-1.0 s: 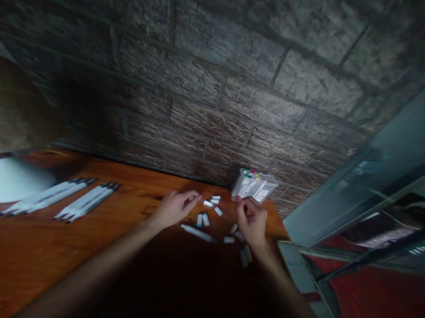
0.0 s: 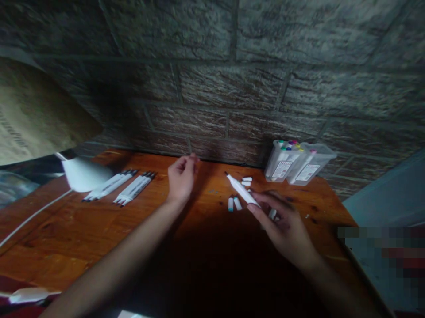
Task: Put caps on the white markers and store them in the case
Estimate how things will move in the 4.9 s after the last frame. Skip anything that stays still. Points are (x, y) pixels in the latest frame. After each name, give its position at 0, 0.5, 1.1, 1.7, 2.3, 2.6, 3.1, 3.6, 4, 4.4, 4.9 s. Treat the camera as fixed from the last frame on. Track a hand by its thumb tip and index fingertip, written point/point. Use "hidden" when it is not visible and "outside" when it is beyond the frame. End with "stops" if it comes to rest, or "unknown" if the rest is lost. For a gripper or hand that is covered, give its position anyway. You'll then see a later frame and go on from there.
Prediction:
white dual-tip marker: (243, 192) (238, 195) (270, 180) (270, 188) (283, 199) (294, 202) (277, 208) (299, 203) (290, 207) (280, 194) (290, 185)
white cap with blue end: (238, 203) (238, 203) (238, 203) (238, 205) (243, 201) (243, 199) (241, 198) (241, 197) (240, 197) (238, 193) (237, 192)
left hand: (199, 155)/(203, 165) (244, 193)/(248, 192) (230, 199)/(241, 196) (237, 212)/(243, 208) (247, 205)/(248, 200) (248, 206)/(250, 196) (247, 204)/(250, 198) (247, 203)/(248, 196) (247, 202)/(248, 196) (243, 198)/(244, 191) (243, 196)/(243, 189)
right hand: (251, 208)/(248, 200) (247, 213)/(247, 205) (269, 188)/(268, 186) (266, 192)/(269, 187) (273, 189)/(271, 193) (281, 191)/(277, 193) (260, 205)/(259, 202) (281, 193)/(281, 190) (270, 201)/(271, 197) (270, 196)/(276, 182) (303, 187)/(285, 181)

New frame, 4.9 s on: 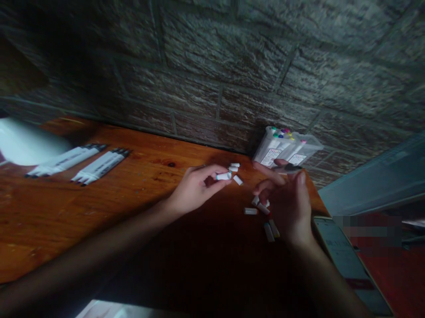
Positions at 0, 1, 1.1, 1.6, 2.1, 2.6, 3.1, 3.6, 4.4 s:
white dual-tip marker: (286, 169) (264, 195) (267, 198) (291, 191) (263, 205) (293, 187) (274, 191) (265, 183) (240, 200)
white cap with blue end: (223, 177) (227, 185) (228, 185) (227, 181) (230, 187) (224, 179) (225, 178) (233, 183) (208, 200)
left hand: (229, 182)/(230, 175) (233, 192)/(237, 184) (232, 190)/(236, 183) (232, 187)/(234, 181) (233, 192)/(239, 186) (228, 183)/(229, 176) (229, 184)/(232, 178) (233, 190)/(239, 180) (207, 152)/(230, 171)
right hand: (293, 174)/(275, 167) (243, 198)/(239, 188) (250, 193)/(247, 186) (262, 187)/(265, 180) (243, 199)/(241, 195) (274, 178)/(272, 178) (255, 187)/(254, 184) (252, 181)/(247, 182) (235, 187)/(226, 195)

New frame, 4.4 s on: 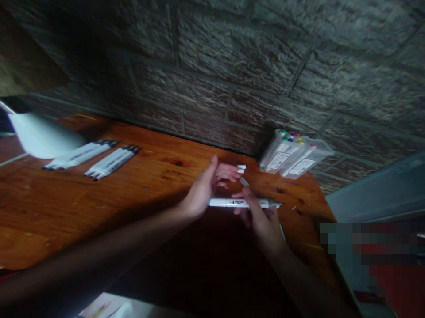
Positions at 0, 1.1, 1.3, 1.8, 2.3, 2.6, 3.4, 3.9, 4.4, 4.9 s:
white dual-tip marker: (247, 203) (267, 194) (270, 190) (269, 188) (277, 186) (276, 186) (266, 184) (266, 186) (274, 178) (275, 182)
white cap with blue end: (215, 202) (234, 190) (238, 187) (235, 186) (234, 185) (236, 189) (235, 186) (236, 188) (232, 178) (233, 201)
left hand: (216, 155)/(238, 174) (239, 194)/(242, 187) (240, 194)/(242, 185) (238, 191)/(241, 186) (238, 190)/(242, 184) (242, 194)/(244, 189) (242, 194)/(245, 186) (240, 192)/(243, 184) (238, 187)/(240, 179) (236, 206)/(234, 198)
right hand: (243, 191)/(233, 198) (265, 182)/(253, 188) (268, 180)/(255, 187) (273, 180)/(259, 196) (283, 176)/(268, 191) (279, 176)/(264, 188) (269, 181)/(257, 193) (277, 181)/(258, 191) (285, 175)/(271, 192) (286, 176)/(275, 195)

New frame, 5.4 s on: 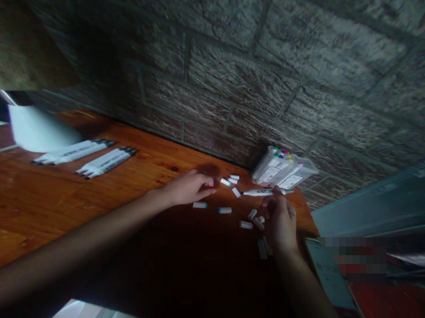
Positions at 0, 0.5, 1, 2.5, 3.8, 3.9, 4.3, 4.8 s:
white dual-tip marker: (266, 192) (263, 191) (260, 194) (273, 205) (271, 206) (273, 202) stops
white cap with teal end: (200, 205) (200, 205) (201, 198) (199, 197) (192, 268) (198, 260) (225, 161) (225, 177)
left hand: (216, 190)/(210, 193) (209, 199)/(189, 193) (205, 204)/(190, 197) (208, 197)/(195, 195) (185, 267)/(192, 270) (193, 261)/(198, 263) (223, 162)/(226, 150) (228, 176)/(228, 174)
right hand: (275, 186)/(266, 204) (274, 186)/(265, 206) (270, 189)/(262, 207) (267, 187)/(262, 200) (267, 187)/(262, 201) (269, 186)/(262, 200) (273, 184)/(262, 197) (270, 187)/(262, 196)

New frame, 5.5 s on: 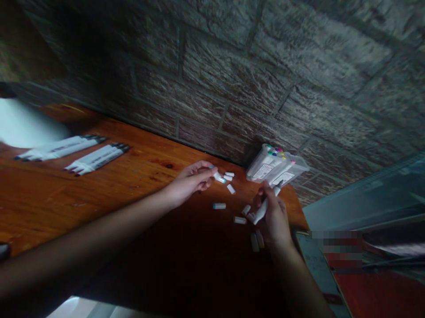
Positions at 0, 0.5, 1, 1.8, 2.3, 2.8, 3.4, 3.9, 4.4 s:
white dual-tip marker: (267, 203) (254, 212) (242, 227) (239, 227) (232, 229) (235, 231) (236, 217) (227, 226) (268, 191)
white cap with teal end: (216, 175) (214, 182) (222, 184) (221, 180) (217, 181) (221, 181) (218, 177) (220, 181) (216, 184)
left hand: (219, 171)/(213, 171) (218, 171)/(218, 170) (223, 175)/(225, 177) (219, 172)/(222, 171) (219, 172)/(222, 171) (220, 174)/(224, 174) (217, 170)/(220, 171) (219, 174)/(223, 173) (221, 174)/(221, 181)
right hand: (263, 182)/(258, 193) (250, 189)/(242, 204) (224, 210)/(228, 227) (227, 224)/(221, 232) (218, 235)/(212, 232) (217, 241)/(214, 237) (223, 229)/(227, 215) (221, 234)/(210, 218) (266, 198)/(258, 184)

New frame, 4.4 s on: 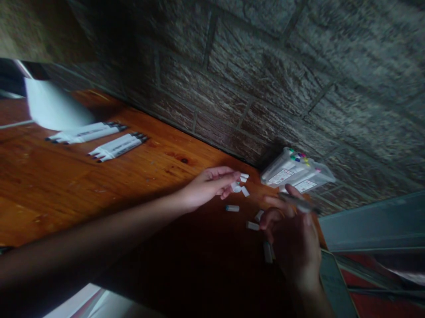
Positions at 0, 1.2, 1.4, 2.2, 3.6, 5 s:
white dual-tip marker: (297, 202) (288, 242) (288, 237) (276, 240) (299, 215) (277, 243)
white cap with teal end: (236, 186) (230, 199) (229, 197) (231, 202) (232, 196) (227, 196)
left hand: (243, 176)/(241, 183) (241, 176)/(231, 198) (239, 172)/(230, 194) (244, 183)/(235, 203) (242, 176)/(236, 194) (239, 172)/(233, 199)
right hand: (294, 211)/(284, 193) (248, 224)/(248, 227) (256, 221)/(254, 223) (246, 225)/(246, 214) (268, 216)/(259, 219) (249, 227)/(249, 221)

